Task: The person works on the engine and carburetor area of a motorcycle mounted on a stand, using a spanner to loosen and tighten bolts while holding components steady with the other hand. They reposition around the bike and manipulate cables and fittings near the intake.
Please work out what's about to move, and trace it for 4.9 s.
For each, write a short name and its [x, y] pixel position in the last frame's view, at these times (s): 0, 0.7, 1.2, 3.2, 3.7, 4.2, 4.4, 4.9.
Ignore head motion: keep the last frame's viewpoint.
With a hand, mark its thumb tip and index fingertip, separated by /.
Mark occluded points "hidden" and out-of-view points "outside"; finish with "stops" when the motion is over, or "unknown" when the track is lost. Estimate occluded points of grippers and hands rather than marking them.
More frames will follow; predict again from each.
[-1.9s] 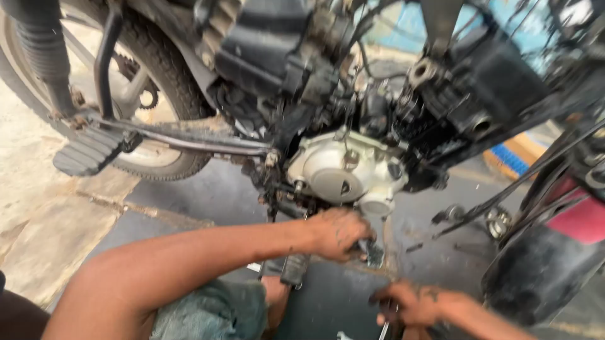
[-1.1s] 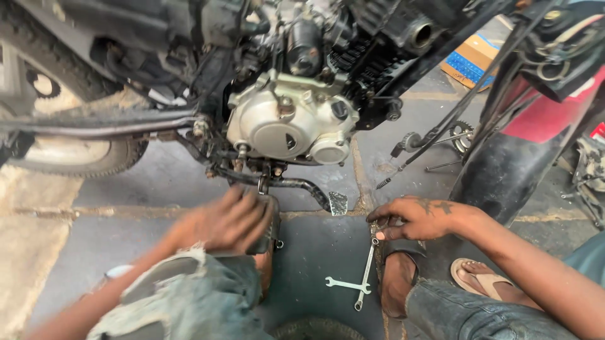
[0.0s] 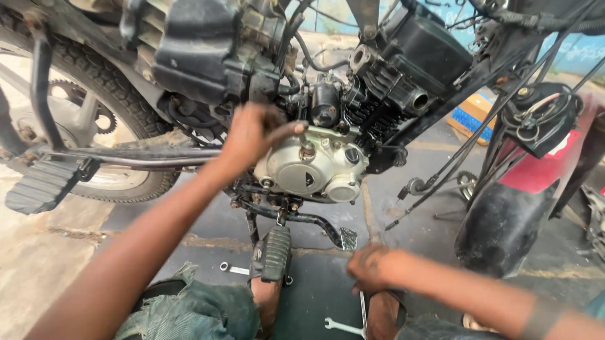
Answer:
left hand: [297, 129]/[281, 138] [293, 132]/[287, 133] [297, 130]/[288, 143] [274, 124]/[270, 124] [275, 116]/[263, 119] [267, 117]/[241, 117] [258, 113]/[222, 100] unknown
right hand: [359, 294]/[368, 278] [354, 339]/[342, 327] [332, 334]/[320, 319] unknown

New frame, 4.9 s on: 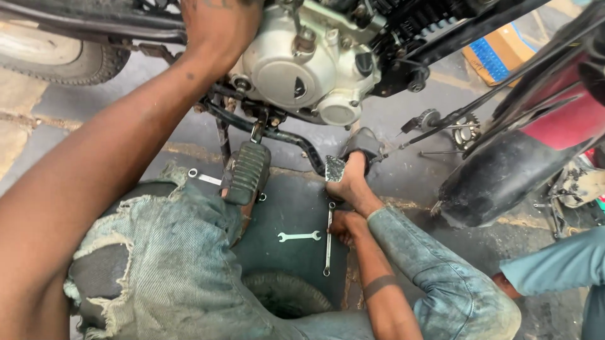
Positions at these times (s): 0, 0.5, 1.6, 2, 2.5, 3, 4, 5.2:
long steel ring spanner: [218, 183] [218, 183] [239, 183] [234, 200] [269, 238] [271, 180] outside outside
right hand: [323, 217]/[332, 223] [290, 211]/[295, 205] [251, 221]/[251, 214] [260, 163]/[261, 154] [283, 134]/[281, 115] unknown

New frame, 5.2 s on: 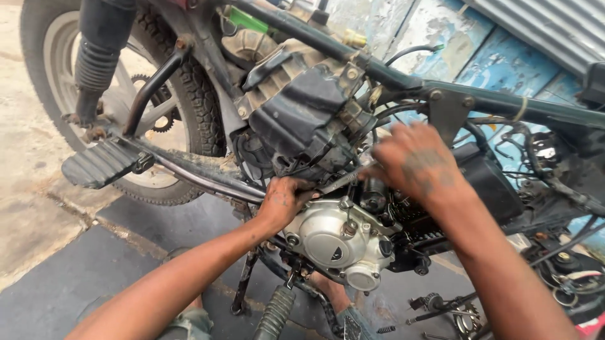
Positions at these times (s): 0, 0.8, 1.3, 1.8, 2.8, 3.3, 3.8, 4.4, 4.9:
long steel ring spanner: [350, 178] [358, 194] [348, 179] [345, 177] [337, 167] [372, 203] [355, 173] [376, 193] [350, 166]
right hand: [361, 180]/[385, 165] [370, 198]/[400, 189] [361, 177]/[382, 164] [352, 174]/[376, 156] [350, 139]/[355, 121] [416, 202]/[426, 203] [379, 143]/[393, 134] [420, 182]/[426, 186] [368, 130]/[384, 124]

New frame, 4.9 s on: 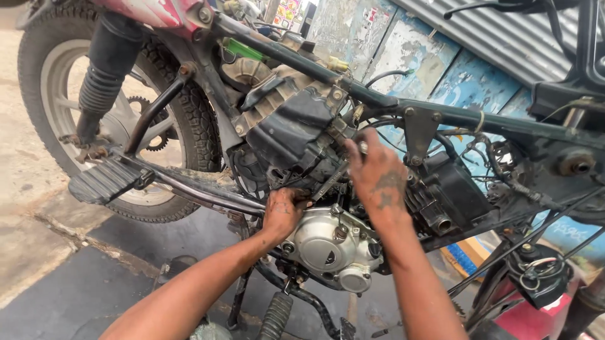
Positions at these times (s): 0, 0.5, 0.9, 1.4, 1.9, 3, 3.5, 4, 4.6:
long steel ring spanner: [335, 178] [355, 195] [332, 177] [352, 190] [354, 194] [358, 205] [347, 193] [336, 180] [356, 190]
left hand: [309, 202]/[307, 193] [309, 203]/[308, 193] [310, 199]/[306, 191] [310, 201]/[306, 193] [308, 200]/[307, 192] [302, 205]/[303, 196] [324, 206]/[319, 199] [311, 197]/[309, 189] [309, 191]/[305, 184]
right hand: [349, 144]/[363, 139] [389, 175]/[396, 179] [344, 137]/[360, 138] [378, 169]/[391, 173] [386, 173]/[396, 178] [392, 190]/[400, 196] unknown

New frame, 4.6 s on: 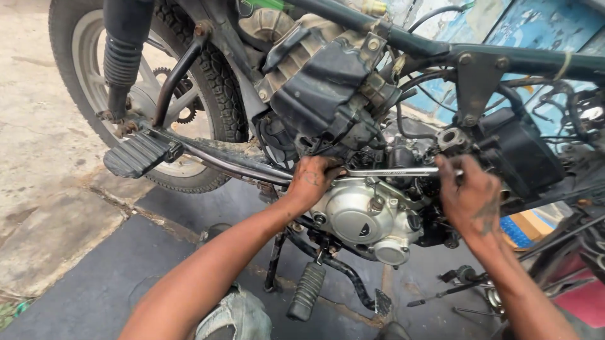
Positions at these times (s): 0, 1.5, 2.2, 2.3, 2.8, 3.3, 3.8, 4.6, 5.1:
long steel ring spanner: [397, 172] [367, 144] [359, 132] [363, 138] [378, 153] [396, 166] [365, 141] [372, 143] [394, 169]
right hand: [436, 155]/[447, 163] [382, 104]/[405, 108] [356, 93]/[375, 86] [368, 98]/[390, 97] [405, 122]/[425, 125] [440, 148]/[450, 156] [374, 100]/[395, 100] [386, 110]/[413, 116] [434, 152]/[451, 166]

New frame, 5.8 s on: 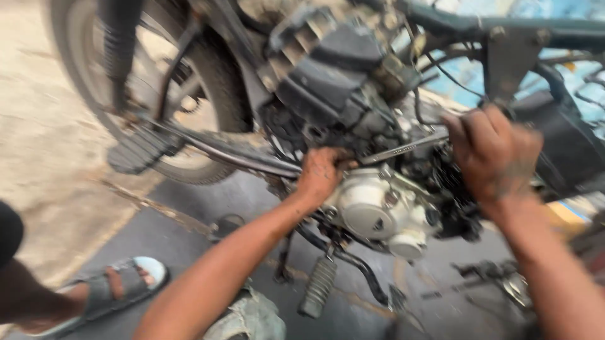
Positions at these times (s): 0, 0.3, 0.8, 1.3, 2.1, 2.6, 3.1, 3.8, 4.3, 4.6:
long steel ring spanner: [405, 149] [404, 164] [402, 150] [378, 133] [403, 149] [394, 149] [396, 147] [395, 141] [402, 165] [400, 149]
left hand: [357, 165]/[353, 157] [354, 164]/[353, 156] [354, 163]/[350, 154] [354, 164]/[347, 157] [352, 165]/[348, 158] [345, 165]/[340, 158] stops
right hand: [440, 126]/[462, 137] [447, 140]/[466, 152] [437, 126]/[464, 139] [372, 95]/[396, 85] [440, 113]/[470, 128] [420, 113]/[449, 129] [424, 124]/[452, 128] [413, 100]/[439, 109] [445, 143]/[465, 168] [433, 101]/[455, 127]

